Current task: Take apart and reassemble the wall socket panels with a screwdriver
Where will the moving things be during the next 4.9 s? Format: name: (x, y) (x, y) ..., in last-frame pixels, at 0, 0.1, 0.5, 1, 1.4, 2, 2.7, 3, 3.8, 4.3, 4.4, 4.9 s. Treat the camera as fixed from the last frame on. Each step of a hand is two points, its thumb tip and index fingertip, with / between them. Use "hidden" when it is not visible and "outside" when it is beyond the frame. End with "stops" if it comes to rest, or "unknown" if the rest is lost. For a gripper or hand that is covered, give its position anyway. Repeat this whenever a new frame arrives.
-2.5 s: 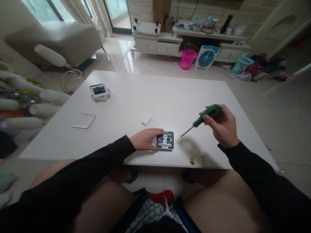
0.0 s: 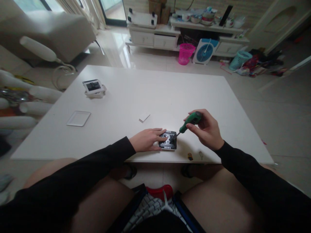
green-handled screwdriver: (187, 124) (187, 125) (183, 129) (184, 129) (193, 123) (188, 125) (187, 131) (187, 128) stops
right hand: (185, 126)/(189, 115) (184, 127)/(188, 116) (181, 134)/(183, 121) (181, 135)/(183, 123) (190, 124)/(196, 113) (184, 127)/(189, 117) (183, 138)/(186, 125) (184, 131)/(187, 118) (187, 133)/(189, 119) (190, 130)/(191, 117) stops

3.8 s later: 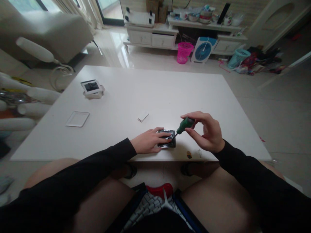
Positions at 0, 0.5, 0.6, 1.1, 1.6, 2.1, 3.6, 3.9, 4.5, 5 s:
right hand: (184, 131)/(186, 117) (187, 128)/(188, 116) (185, 129)/(188, 117) (187, 129)/(188, 116) (189, 128)/(190, 114) (189, 127)/(190, 112) (189, 127)/(191, 116) (189, 127)/(190, 116) (190, 125)/(191, 112) (188, 127)/(189, 113)

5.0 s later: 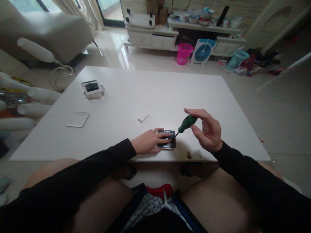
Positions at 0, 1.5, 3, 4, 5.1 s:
right hand: (188, 127)/(189, 113) (187, 128)/(189, 114) (187, 128)/(190, 113) (188, 123)/(188, 122) (173, 122)/(174, 121)

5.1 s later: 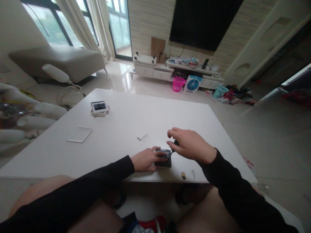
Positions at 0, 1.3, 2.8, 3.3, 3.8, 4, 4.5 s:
green-handled screwdriver: (174, 146) (175, 144) (174, 144) (178, 139) (195, 143) (179, 153) (172, 156)
right hand: (170, 142)/(170, 141) (169, 145)/(167, 141) (172, 146)/(166, 140) (176, 142)/(175, 135) (186, 138)/(187, 136) (173, 155)/(176, 156) (170, 159)/(169, 158)

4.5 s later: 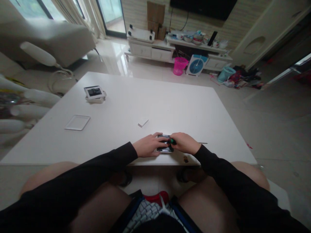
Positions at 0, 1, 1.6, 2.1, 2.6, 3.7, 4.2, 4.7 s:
green-handled screwdriver: (174, 141) (177, 137) (171, 142) (169, 145) (169, 145) (172, 140) (170, 142) (178, 138)

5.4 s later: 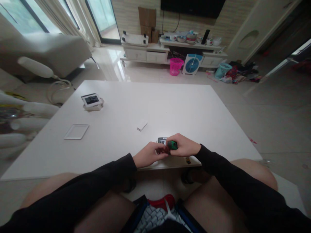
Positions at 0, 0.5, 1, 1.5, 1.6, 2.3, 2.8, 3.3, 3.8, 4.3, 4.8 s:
green-handled screwdriver: (173, 145) (177, 133) (180, 131) (185, 126) (184, 124) (175, 130) (175, 132) (174, 134) (174, 133) (168, 133) (169, 137)
black and white socket module: (164, 143) (164, 143) (164, 143) (164, 143) (166, 146) (170, 148) stops
left hand: (168, 156)/(168, 157) (147, 137)/(148, 139) (147, 138)/(148, 140) (153, 148)/(154, 139) (157, 153)/(158, 138) (164, 158)/(166, 140) (163, 158)/(166, 139) (163, 158)/(166, 139) (164, 158)/(166, 140) stops
right hand: (171, 152)/(170, 152) (170, 137)/(169, 131) (176, 135)/(173, 126) (180, 126)/(181, 116) (180, 124)/(183, 115) (170, 136)/(174, 126) (170, 138)/(174, 126) (170, 140)/(173, 128) (170, 140)/(172, 128) (159, 133)/(168, 130) (165, 137)/(165, 134)

